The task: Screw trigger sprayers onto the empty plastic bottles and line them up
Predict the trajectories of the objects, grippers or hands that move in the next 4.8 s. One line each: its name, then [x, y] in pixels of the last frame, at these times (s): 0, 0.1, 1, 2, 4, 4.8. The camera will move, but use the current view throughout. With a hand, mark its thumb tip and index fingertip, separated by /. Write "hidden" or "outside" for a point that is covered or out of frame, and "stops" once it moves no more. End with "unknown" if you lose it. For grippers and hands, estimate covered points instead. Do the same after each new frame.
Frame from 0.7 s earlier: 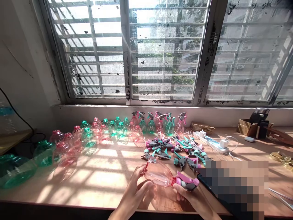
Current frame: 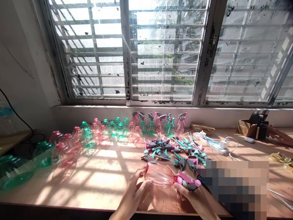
right hand: [174, 181]/[177, 186] [176, 180]/[177, 185] [174, 186]/[174, 180] [174, 185]/[177, 189] [177, 178]/[174, 186] [175, 185]/[177, 195]

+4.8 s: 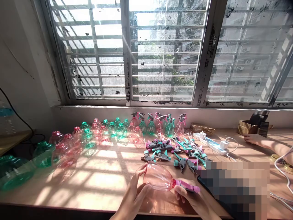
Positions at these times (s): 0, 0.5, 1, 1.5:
pink translucent bottle: [158, 177] [158, 177] [157, 181] [155, 186]
pink and grey trigger sprayer: [188, 187] [187, 188] [186, 190] [184, 193]
left hand: [148, 183]/[148, 170] [150, 183]/[149, 173] [148, 181]/[146, 166] [155, 202]/[150, 172]
right hand: [175, 186]/[178, 196] [175, 187]/[173, 186] [174, 189]/[171, 181] [175, 194]/[172, 180]

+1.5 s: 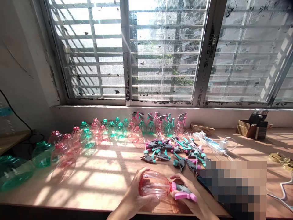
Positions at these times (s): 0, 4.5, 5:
pink translucent bottle: [155, 185] [133, 129] [133, 129]
pink and grey trigger sprayer: [183, 192] [133, 118] [133, 118]

